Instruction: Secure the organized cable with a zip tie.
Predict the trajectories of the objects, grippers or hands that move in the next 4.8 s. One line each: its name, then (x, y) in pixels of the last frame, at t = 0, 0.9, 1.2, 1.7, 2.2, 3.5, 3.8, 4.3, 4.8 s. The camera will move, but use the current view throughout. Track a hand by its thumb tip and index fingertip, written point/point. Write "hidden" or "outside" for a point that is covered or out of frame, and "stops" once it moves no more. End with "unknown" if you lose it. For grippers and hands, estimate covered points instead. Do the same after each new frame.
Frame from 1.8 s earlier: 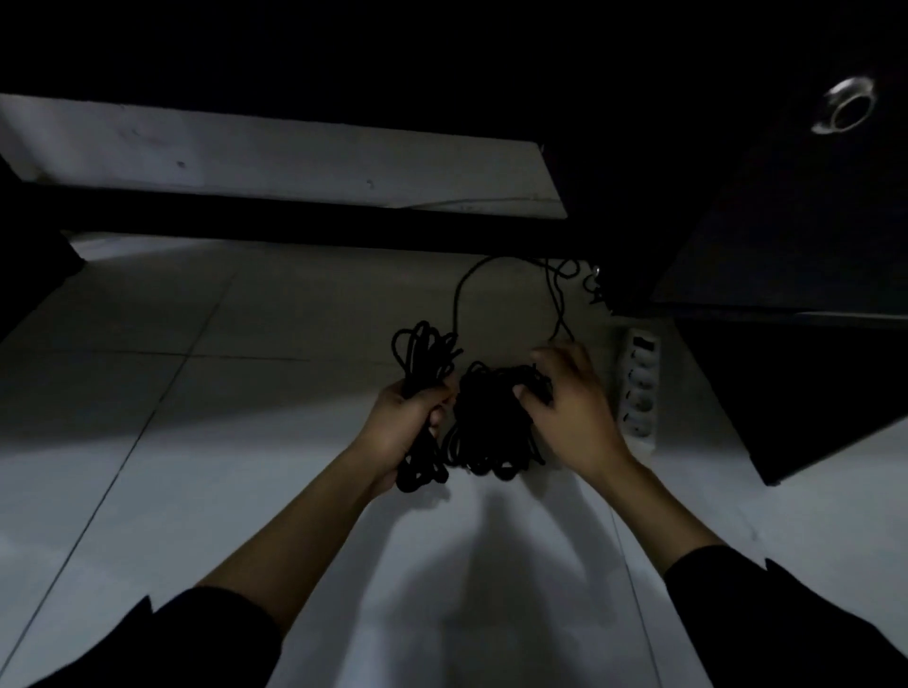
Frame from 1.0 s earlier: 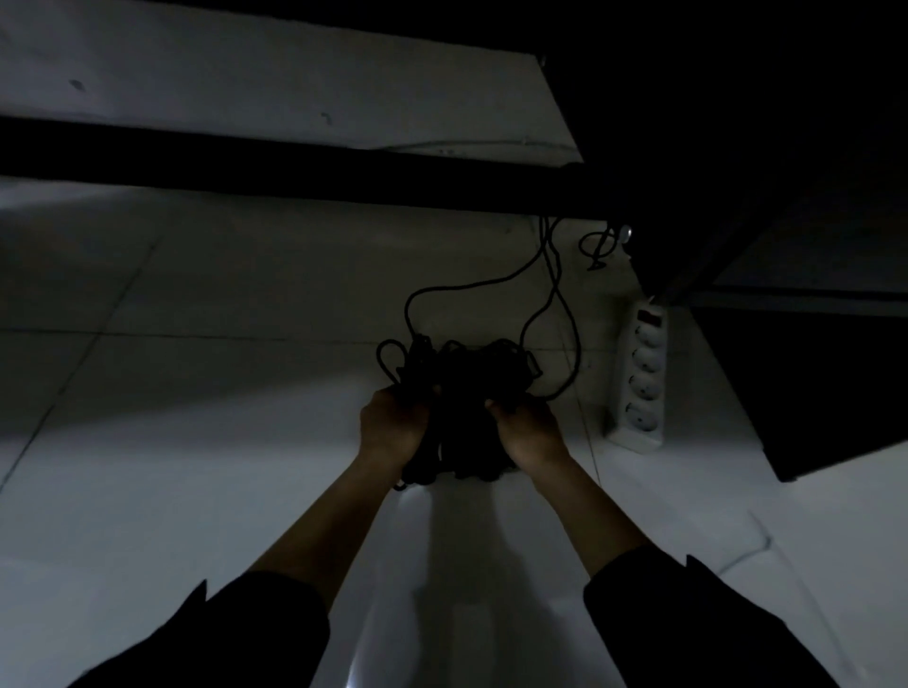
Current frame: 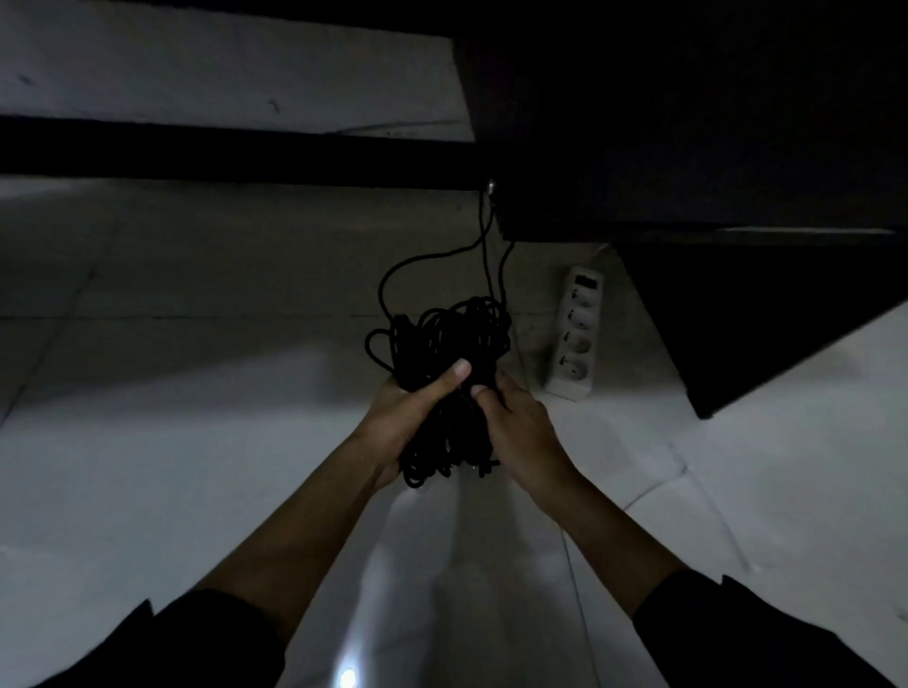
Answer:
coiled black cable bundle: (447, 386) (499, 419) (506, 422) (505, 421) (519, 436) (519, 407) (495, 398) (482, 403) (477, 406)
white zip tie: (685, 471) (685, 471) (685, 471) (685, 471) (658, 482) (575, 441) (557, 435) (554, 433) (543, 399)
left hand: (469, 366)/(466, 365) (537, 415)/(533, 426) (544, 417)/(537, 427) (548, 416)/(535, 421) (558, 434)/(530, 421) (544, 397)/(539, 399) (522, 393)/(519, 398) (508, 401)/(500, 403) (507, 407)/(494, 400)
right hand: (479, 380)/(469, 364) (534, 417)/(515, 415) (542, 410)/(521, 419) (541, 400)/(519, 398) (676, 499)/(655, 481) (588, 441)/(578, 445) (567, 444)/(562, 462) (579, 450)/(564, 465) (569, 409)/(550, 426)

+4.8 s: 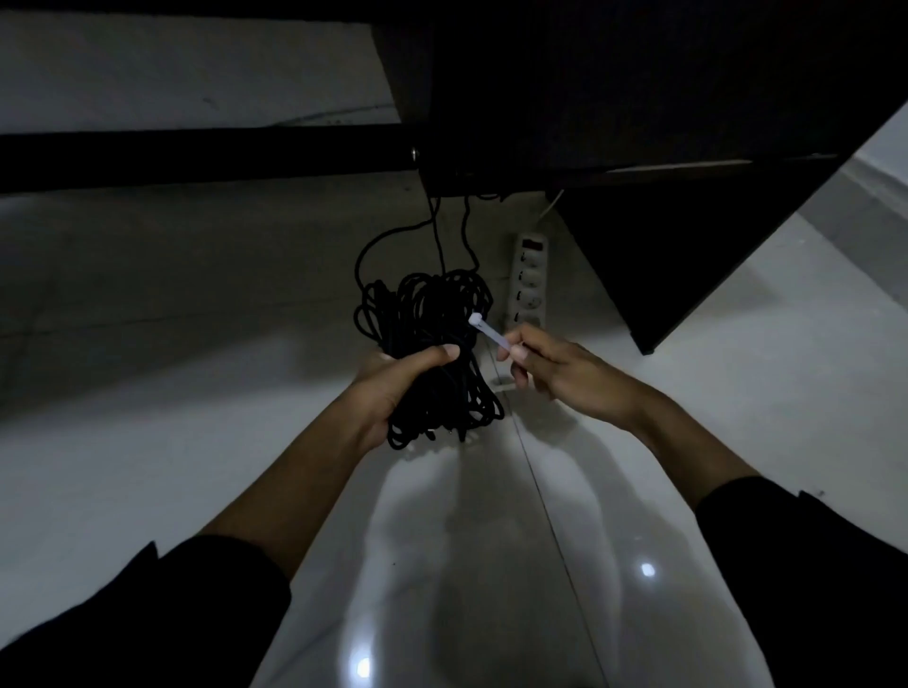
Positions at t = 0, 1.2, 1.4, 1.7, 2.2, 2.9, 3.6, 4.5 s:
coiled black cable bundle: (434, 356) (439, 390) (438, 388) stops
white zip tie: (497, 348) (434, 362) (435, 376) (421, 365) (427, 356) (423, 355) (415, 350) (426, 347)
left hand: (459, 352)/(450, 351) (456, 396)/(409, 376) (438, 385)/(406, 377) (444, 381)/(407, 365) (410, 368)/(401, 399) (413, 363)/(396, 364) (419, 358)/(411, 366) (423, 362)/(425, 351)
right hand: (513, 347)/(499, 364) (451, 378)/(457, 385) (438, 385)/(436, 390) (422, 371)/(417, 365) (428, 363)/(431, 365) (426, 362)/(417, 354) (420, 352)/(412, 343) (432, 345)/(419, 340)

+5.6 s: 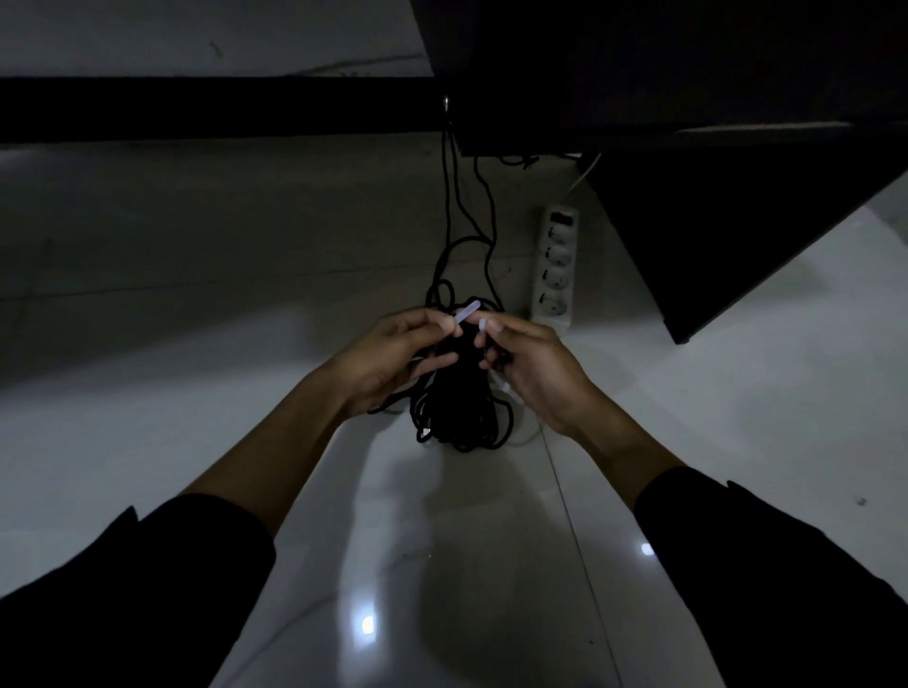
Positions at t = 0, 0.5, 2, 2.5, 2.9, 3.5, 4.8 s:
white zip tie: (471, 323) (474, 327) (468, 335) (482, 338) (477, 342) (465, 350) (454, 347)
left hand: (453, 323)/(467, 335) (456, 325)/(455, 337) (456, 336)/(466, 319) (483, 339)/(482, 331) (473, 342)/(476, 330) (461, 356)/(455, 343) (466, 353)/(458, 342)
right hand: (489, 325)/(462, 319) (492, 325)/(486, 324) (475, 328)/(475, 332) (489, 320)/(495, 337) (499, 321)/(506, 317) (487, 327)/(508, 305) (482, 320)/(492, 340)

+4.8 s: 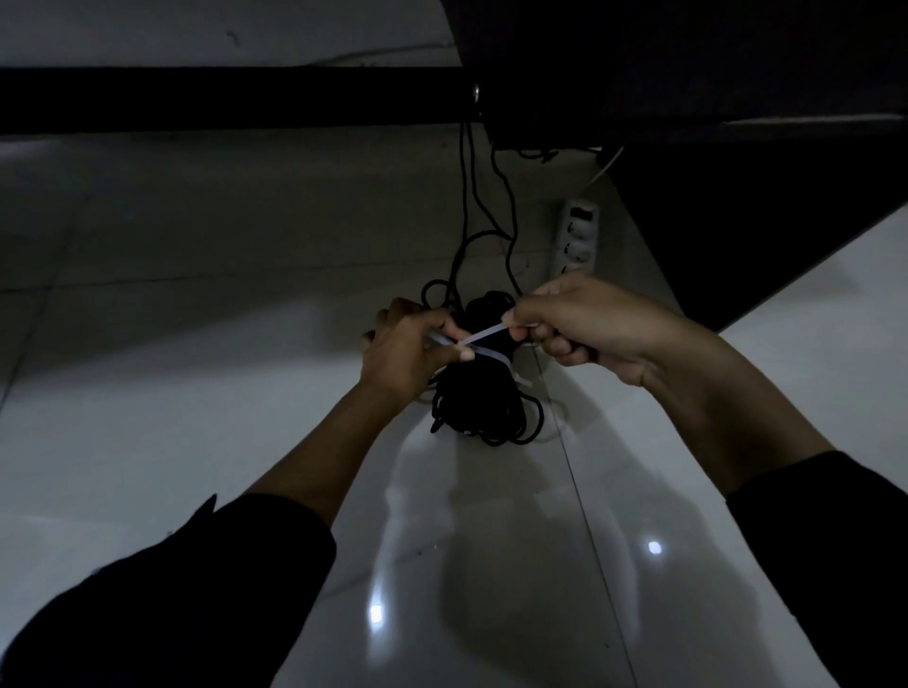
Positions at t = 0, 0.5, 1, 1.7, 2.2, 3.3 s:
coiled black cable bundle: (482, 369) (482, 369) (480, 367) (403, 313) (273, 166) outside
white zip tie: (474, 345) (474, 344) (459, 348) (362, 281) (238, 129) outside
left hand: (485, 351)/(476, 340) (478, 354)/(467, 343) (470, 359)/(467, 360) (369, 284)/(387, 293) (176, 164)/(233, 201) (232, 46)/(241, 44)
right hand: (504, 318)/(515, 339) (503, 296)/(513, 328) (500, 349)/(501, 364) (424, 303)/(404, 308) (287, 167)/(282, 170) (269, 26)/outside

